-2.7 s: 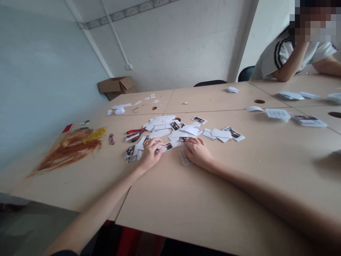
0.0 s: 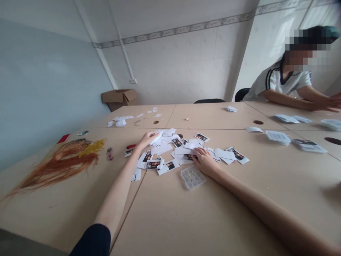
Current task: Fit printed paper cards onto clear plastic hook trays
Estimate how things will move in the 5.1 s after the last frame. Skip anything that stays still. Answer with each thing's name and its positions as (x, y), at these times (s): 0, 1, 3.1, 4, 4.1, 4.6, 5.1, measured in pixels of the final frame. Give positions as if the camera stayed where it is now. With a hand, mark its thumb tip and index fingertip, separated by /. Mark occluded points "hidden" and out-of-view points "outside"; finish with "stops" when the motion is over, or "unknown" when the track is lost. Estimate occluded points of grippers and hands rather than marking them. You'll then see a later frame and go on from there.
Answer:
right hand: (193, 157)/(192, 152) (185, 151)/(182, 149) (166, 139)/(169, 138) (158, 158)/(159, 152) (159, 157)/(160, 152) (143, 168)/(145, 156) (144, 171)/(144, 160)

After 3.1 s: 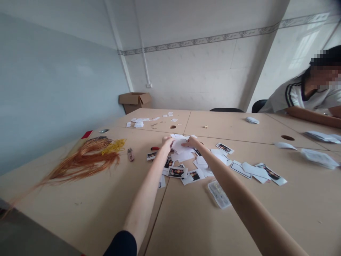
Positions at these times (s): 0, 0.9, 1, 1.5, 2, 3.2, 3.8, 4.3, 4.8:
curled printed paper card: hidden hidden hidden hidden hidden hidden (171, 156) (180, 143) (172, 138)
left hand: (175, 135)/(174, 134) (168, 124)/(166, 123) (167, 121)/(166, 120) (161, 105)/(162, 106) (147, 100)/(149, 101) (139, 97)/(147, 99) (153, 102)/(157, 102) (176, 153)/(183, 140) unknown
right hand: (185, 144)/(187, 142) (179, 163)/(180, 157) (180, 162)/(181, 157) (165, 172)/(166, 159) (166, 174)/(164, 163) unknown

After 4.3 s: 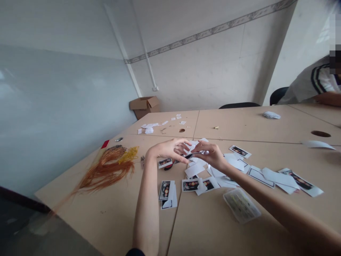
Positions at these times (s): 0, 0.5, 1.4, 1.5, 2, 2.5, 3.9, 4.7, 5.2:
curled printed paper card: (190, 152) (182, 149) (174, 135) (177, 134) (178, 128) (178, 124) (199, 130) (232, 139) (175, 126)
printed paper card: hidden (175, 159) (176, 150) (179, 149) (190, 144) (192, 144) (213, 155) (289, 155) (265, 129)
right hand: (193, 156)/(191, 155) (194, 158)/(198, 163) (193, 175)/(189, 168) (191, 167)/(187, 159) (195, 151)/(194, 152) (200, 156)/(197, 163) (212, 144)/(200, 141) (266, 127)/(256, 112) (253, 114)/(248, 106)

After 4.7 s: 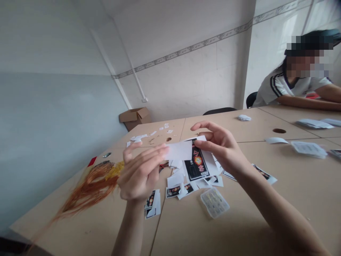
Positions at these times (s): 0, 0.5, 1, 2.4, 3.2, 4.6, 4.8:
curled printed paper card: (178, 152) (136, 148) (163, 144) (184, 157) (180, 158) (168, 151) (171, 159)
printed paper card: (200, 162) (201, 142) (179, 175) hidden hidden hidden hidden
white card with black border: hidden hidden hidden (186, 173) (182, 174) (178, 175) (178, 175)
left hand: (161, 156)/(168, 155) (126, 160)/(110, 161) (160, 148)/(151, 135) (174, 161)/(183, 158) (178, 163)/(179, 148) (162, 147)/(163, 145) (168, 156)/(167, 154)
right hand: (197, 142)/(194, 131) (199, 130)/(197, 124) (179, 154)/(179, 150) (191, 147)/(190, 157) (186, 155)/(185, 162) (179, 176)/(181, 166) (179, 171)/(180, 166)

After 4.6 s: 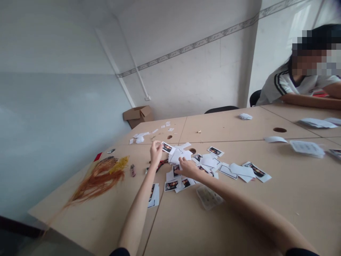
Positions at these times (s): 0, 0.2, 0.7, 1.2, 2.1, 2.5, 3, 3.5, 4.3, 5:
curled printed paper card: (167, 148) (171, 156) (174, 152) (179, 144) (175, 157) (174, 172) (166, 185) (157, 179) (154, 168) (190, 184)
white card with black border: (176, 171) (176, 170) (180, 151) (181, 141) (187, 148) (190, 154) (194, 155) (190, 151) (191, 162) (191, 162)
left hand: (162, 144)/(162, 142) (168, 153)/(166, 151) (174, 148)/(175, 148) (180, 154)/(179, 150) (171, 163)/(179, 158) (171, 183)/(178, 171) (155, 200)/(170, 185) (143, 180)/(162, 174) (152, 163)/(157, 171) (198, 176)/(188, 184)
right hand: (177, 172)/(179, 162) (178, 167)/(178, 162) (179, 153)/(181, 155) (181, 150)/(179, 148) (195, 142)/(188, 130) (200, 145)/(192, 128) (203, 144)/(196, 126) (199, 141)/(192, 126) (189, 155)/(187, 152) (190, 141)/(186, 136)

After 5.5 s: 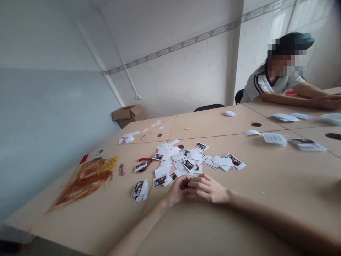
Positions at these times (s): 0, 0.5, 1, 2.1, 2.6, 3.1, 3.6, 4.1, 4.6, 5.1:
curled printed paper card: (188, 183) (190, 186) (190, 183) (189, 183) (183, 175) (191, 187) (197, 187) (204, 175) (205, 166) (201, 181)
left hand: (196, 188)/(190, 190) (195, 194)/(196, 182) (190, 187)/(185, 174) (183, 180)/(179, 173) (177, 175)/(175, 172) (189, 188)/(187, 184) (190, 191)/(188, 184) (198, 205)/(191, 179) (196, 208)/(194, 181) (195, 198)/(192, 179)
right hand: (198, 195)/(189, 193) (201, 195)/(193, 194) (198, 187)/(192, 186) (196, 188)/(188, 183) (195, 190)/(192, 183) (191, 192)/(189, 187) (194, 189)/(193, 187) (199, 177)/(201, 175) (204, 166)/(204, 168) (196, 185)/(196, 183)

